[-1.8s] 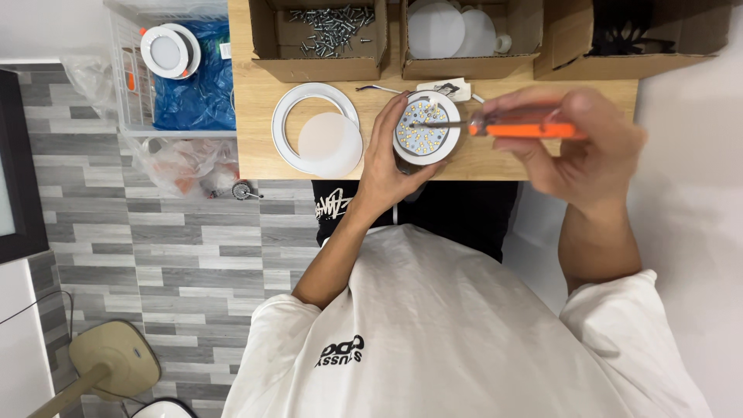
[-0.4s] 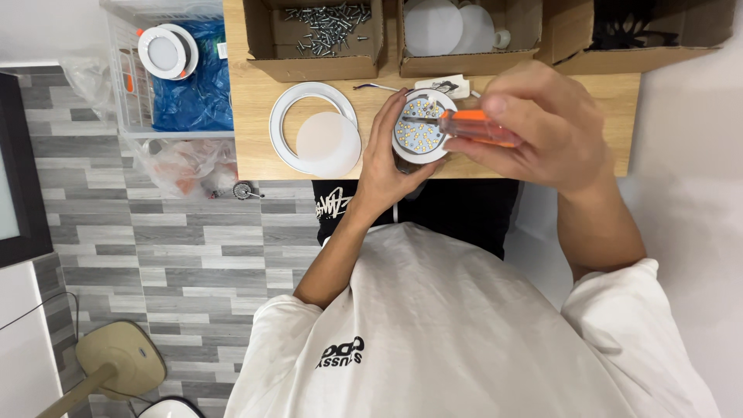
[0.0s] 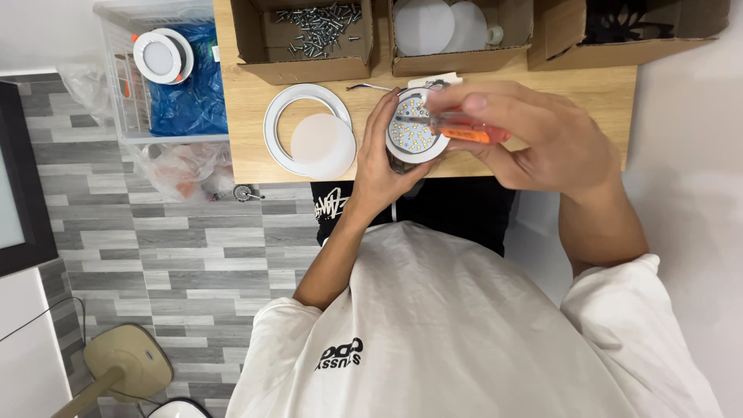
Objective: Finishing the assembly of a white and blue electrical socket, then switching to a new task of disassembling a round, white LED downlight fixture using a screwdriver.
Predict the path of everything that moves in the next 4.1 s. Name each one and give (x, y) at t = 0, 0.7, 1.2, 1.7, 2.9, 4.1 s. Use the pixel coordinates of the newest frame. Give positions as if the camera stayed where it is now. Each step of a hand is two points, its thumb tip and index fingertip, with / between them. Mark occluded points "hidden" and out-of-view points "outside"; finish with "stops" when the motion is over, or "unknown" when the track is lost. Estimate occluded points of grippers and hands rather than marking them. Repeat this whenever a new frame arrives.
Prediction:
orange-handled screwdriver: (453, 125) (525, 85) (501, 106) (490, 106) (509, 145) (554, 116)
LED downlight body with wired driver: (417, 125) (418, 126) (418, 126) (417, 127) (426, 139) (470, 97)
left hand: (440, 161)/(398, 103) (436, 163)/(397, 105) (437, 163)/(398, 105) (436, 164)/(397, 104) (422, 189)/(419, 98) (437, 130)/(427, 81)
right hand: (464, 138)/(469, 111) (525, 104)/(602, 46) (519, 125)/(557, 81) (489, 128)/(512, 71) (470, 155)/(471, 122) (498, 124)/(539, 121)

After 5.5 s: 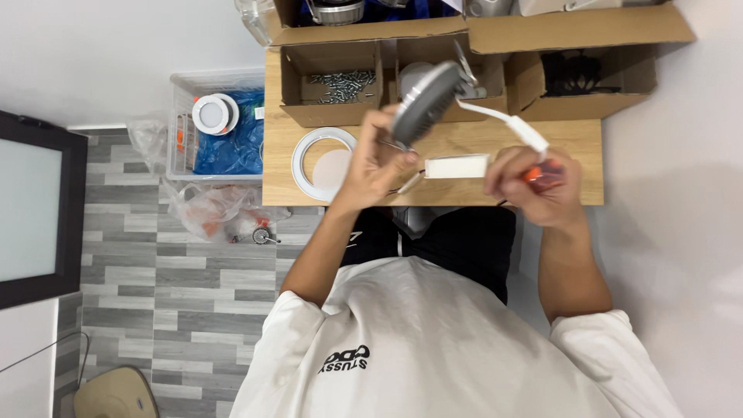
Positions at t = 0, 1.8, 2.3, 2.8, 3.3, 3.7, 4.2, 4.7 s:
orange-handled screwdriver: (539, 176) (520, 165) (506, 147) (506, 146) (504, 148) (498, 145) (497, 142) (487, 145)
frosted white diffuser disc: (332, 173) (332, 173) (345, 175) (403, 126) (441, 83) stops
white trim ring: (326, 164) (326, 164) (326, 164) (326, 164) (326, 164) (326, 164) (349, 173) (402, 163)
right hand: (499, 189)/(502, 196) (463, 166)/(465, 152) (442, 166)/(443, 151) (441, 162)/(442, 153) (442, 164)/(444, 156) (441, 163)/(441, 152) (440, 165)/(439, 148) (456, 163)/(445, 141)

